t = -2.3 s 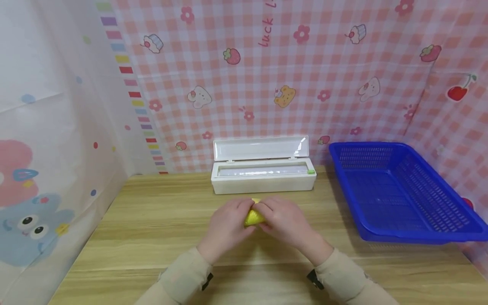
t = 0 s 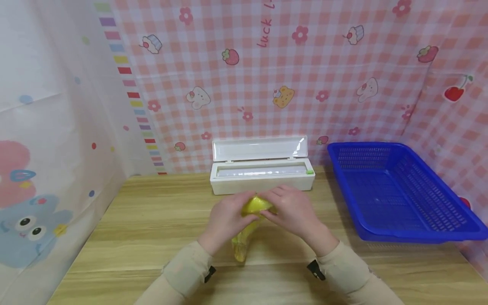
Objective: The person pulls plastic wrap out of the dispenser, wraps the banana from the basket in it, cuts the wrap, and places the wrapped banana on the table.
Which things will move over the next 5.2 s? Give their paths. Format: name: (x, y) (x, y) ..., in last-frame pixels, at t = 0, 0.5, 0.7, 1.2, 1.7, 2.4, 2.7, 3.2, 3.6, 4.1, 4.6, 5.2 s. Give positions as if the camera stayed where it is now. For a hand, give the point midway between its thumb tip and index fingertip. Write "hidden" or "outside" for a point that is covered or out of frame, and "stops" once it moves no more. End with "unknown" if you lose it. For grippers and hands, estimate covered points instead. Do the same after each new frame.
bunch of yellow bananas in plastic wrap: (251, 222) (253, 227) (256, 227) (259, 229) stops
left hand: (256, 203) (256, 204) (255, 204) (255, 206) (257, 206) (256, 206) (257, 207) (258, 208) (258, 209) (259, 208) (260, 210) (262, 213)
right hand: (257, 202) (257, 203) (261, 203) (264, 202) (264, 202) (267, 203) stops

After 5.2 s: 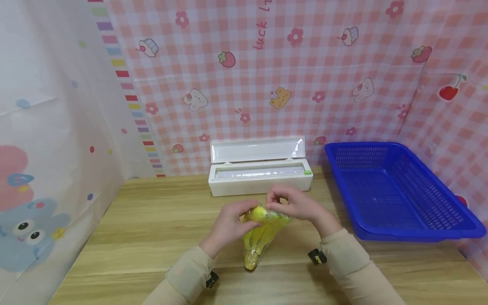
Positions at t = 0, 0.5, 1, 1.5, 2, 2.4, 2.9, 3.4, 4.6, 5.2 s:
left hand: (260, 214) (252, 206) (251, 205) (252, 205) (253, 202) (255, 200) (251, 200) (250, 202) (250, 204) (245, 205)
right hand: (266, 204) (273, 195) (266, 202) (265, 205) (264, 201) (263, 203) (264, 200) (268, 200) (265, 194) (266, 206)

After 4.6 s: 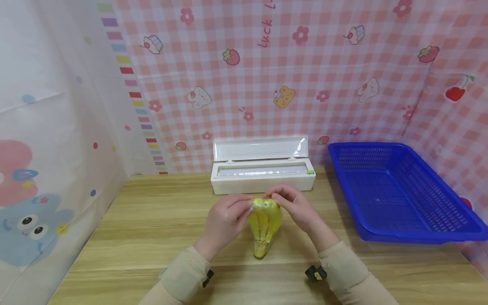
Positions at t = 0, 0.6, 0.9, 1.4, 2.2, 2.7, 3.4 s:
bunch of yellow bananas in plastic wrap: (264, 224) (262, 223) (262, 223) (265, 220) (266, 207) (262, 208) hidden
left hand: (252, 203) (247, 204) (247, 205) (246, 203) (247, 203) (245, 211) unknown
right hand: (267, 193) (268, 205) (267, 212) (269, 212) (271, 202) (268, 204) unknown

